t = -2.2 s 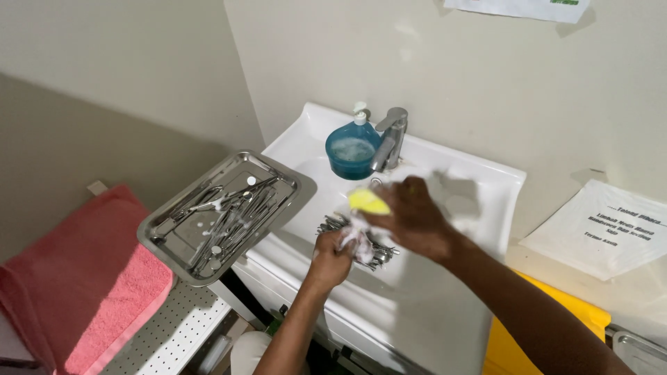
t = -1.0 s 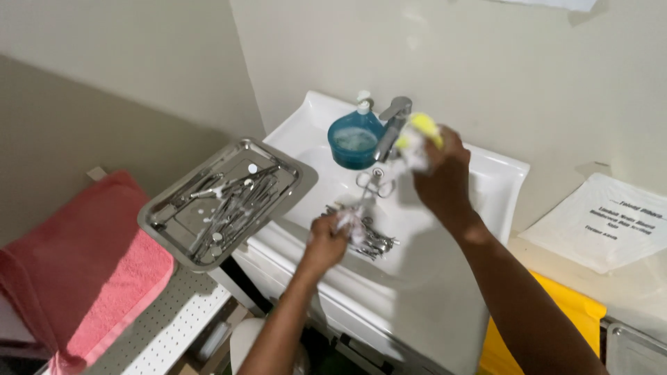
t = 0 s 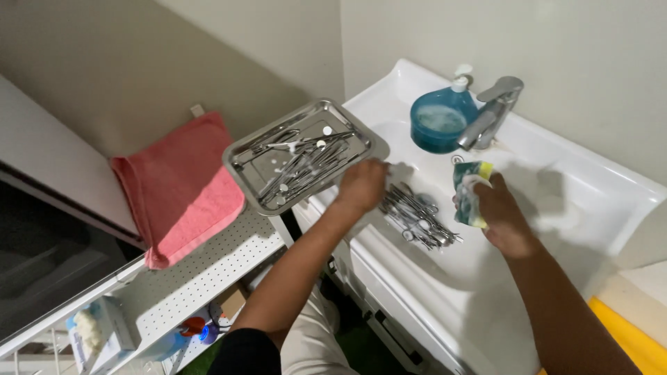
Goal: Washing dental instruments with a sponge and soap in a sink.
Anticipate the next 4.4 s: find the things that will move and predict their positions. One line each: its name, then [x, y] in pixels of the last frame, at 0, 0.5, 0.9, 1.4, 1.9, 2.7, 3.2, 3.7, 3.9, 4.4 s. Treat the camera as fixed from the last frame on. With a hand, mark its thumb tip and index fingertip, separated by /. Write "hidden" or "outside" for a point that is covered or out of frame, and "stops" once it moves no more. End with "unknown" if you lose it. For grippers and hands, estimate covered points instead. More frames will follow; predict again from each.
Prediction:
yellow and green sponge: [472, 193] [424, 202] [415, 206] [416, 206] [434, 192] [455, 194] [469, 190] [439, 176] [494, 130] [484, 130]
steel dental tweezers: hidden hidden hidden hidden [380, 147] [439, 161] [427, 167] [426, 178] [435, 180] [438, 182]
left hand: [376, 178]/[384, 174] [316, 142]/[316, 140] [333, 139]/[331, 138] [342, 140]/[345, 127] [362, 150]/[364, 144] [424, 199]/[431, 185] [411, 192]/[423, 182] [415, 209]/[414, 203] [424, 208]/[430, 202] [419, 214]/[427, 197]
right hand: [471, 185]/[470, 175] [427, 223]/[431, 190] [420, 230]/[426, 190] [421, 230]/[423, 192] [431, 215]/[441, 178] [444, 222]/[457, 163] [475, 205]/[472, 188] [449, 211]/[430, 176] [486, 169]/[473, 133] [491, 171]/[469, 134]

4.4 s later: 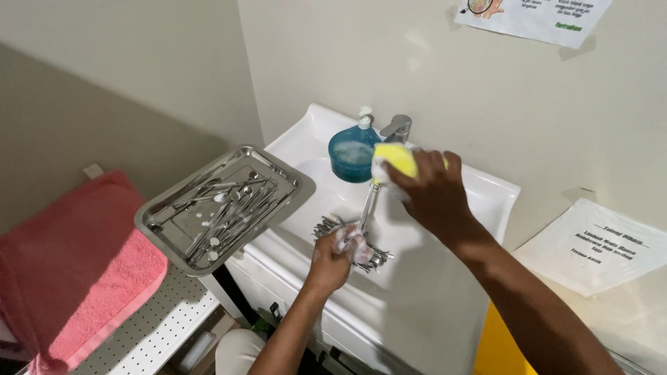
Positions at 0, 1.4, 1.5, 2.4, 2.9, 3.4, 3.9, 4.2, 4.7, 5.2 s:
yellow and green sponge: [394, 162] [415, 185] [395, 210] [378, 230] [395, 159] [400, 151] [409, 153] [381, 218] [376, 228] [385, 170]
steel dental tweezers: [366, 211] [358, 200] [361, 199] [364, 199] [367, 206] [363, 203] [361, 201] [366, 204] [356, 194] [360, 209]
right hand: [406, 195]/[383, 168] [404, 205]/[396, 195] [394, 214]/[393, 192] [381, 242]/[391, 200] [398, 187]/[389, 159] [395, 185]/[390, 155] [403, 183]/[404, 155] [388, 228]/[375, 198] [378, 232]/[370, 203] [398, 194]/[373, 181]

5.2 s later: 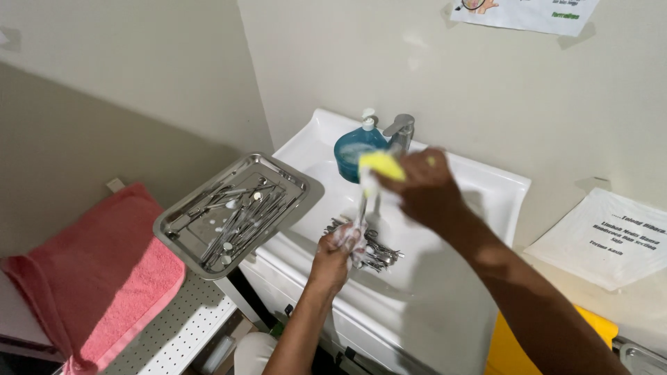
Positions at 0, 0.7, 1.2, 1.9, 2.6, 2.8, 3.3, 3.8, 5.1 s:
yellow and green sponge: [380, 169] [392, 165] [383, 157] [383, 183] [366, 175] [358, 211] [363, 219] [371, 216] [402, 184]
steel dental tweezers: [362, 208] [362, 206] [362, 206] [350, 200] [345, 199] [340, 196] [351, 198] [354, 197] [341, 246]
left hand: [356, 235]/[361, 228] [352, 238]/[361, 230] [352, 237]/[363, 227] [348, 237]/[352, 221] [347, 234]/[352, 218] [345, 231]/[349, 215] [347, 231]/[350, 216] [351, 234]/[353, 218] [330, 243]/[329, 239]
right hand: [395, 191]/[370, 180] [395, 176]/[377, 168] [386, 176]/[370, 165] [376, 200]/[381, 162] [365, 209]/[376, 176] [364, 227]/[369, 195] [375, 236]/[378, 205] [381, 231]/[382, 203] [397, 203]/[415, 171]

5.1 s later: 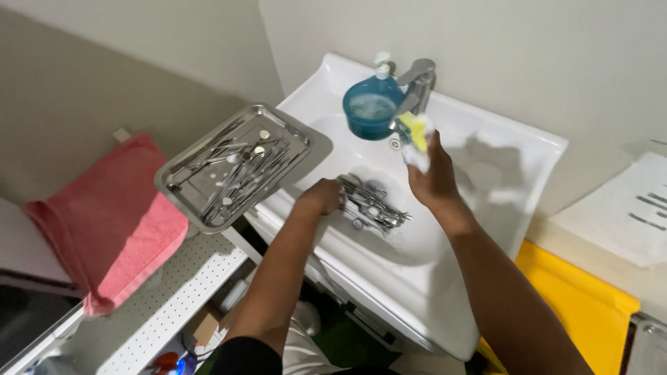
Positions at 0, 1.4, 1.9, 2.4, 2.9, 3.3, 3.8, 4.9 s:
yellow and green sponge: [415, 138] [356, 167] [363, 163] [349, 207] [356, 202] [356, 199] [391, 182] [364, 183]
steel dental mirror: hidden hidden [236, 123] [338, 158] [347, 153] [347, 151] [349, 160] [370, 161]
left hand: [337, 200]/[337, 196] [237, 161]/[238, 160] [234, 131]/[233, 111] [326, 133]/[325, 120] [333, 149]/[344, 151] [349, 172]/[362, 166] [345, 176]/[357, 168] [355, 202]/[364, 187]
right hand: [409, 159]/[430, 124] [367, 199]/[368, 151] [371, 194]/[377, 148] [362, 212]/[345, 190] [366, 212]/[350, 189] [364, 210]/[348, 187] [390, 188]/[382, 151] [393, 203]/[364, 179]

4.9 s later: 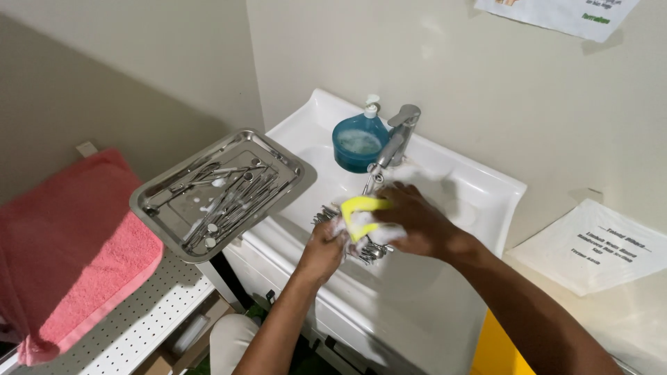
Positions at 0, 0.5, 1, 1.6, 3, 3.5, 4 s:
yellow and green sponge: [364, 216] [359, 213] [362, 206] [368, 224] [376, 215] [377, 211] [387, 187]
steel dental mirror: [364, 195] [363, 189] [364, 188] [371, 201] [363, 191] [366, 193] [365, 220]
left hand: [348, 233]/[356, 219] [349, 229]/[357, 217] [351, 232]/[361, 218] [352, 245]/[358, 230] [355, 251]/[363, 227] [356, 243]/[363, 233] [358, 252]/[368, 231]
right hand: [390, 236]/[365, 212] [386, 228]/[359, 212] [381, 221]/[366, 203] [391, 236]/[366, 226] [401, 241]/[382, 212] [399, 238]/[382, 213] [405, 223]/[384, 189]

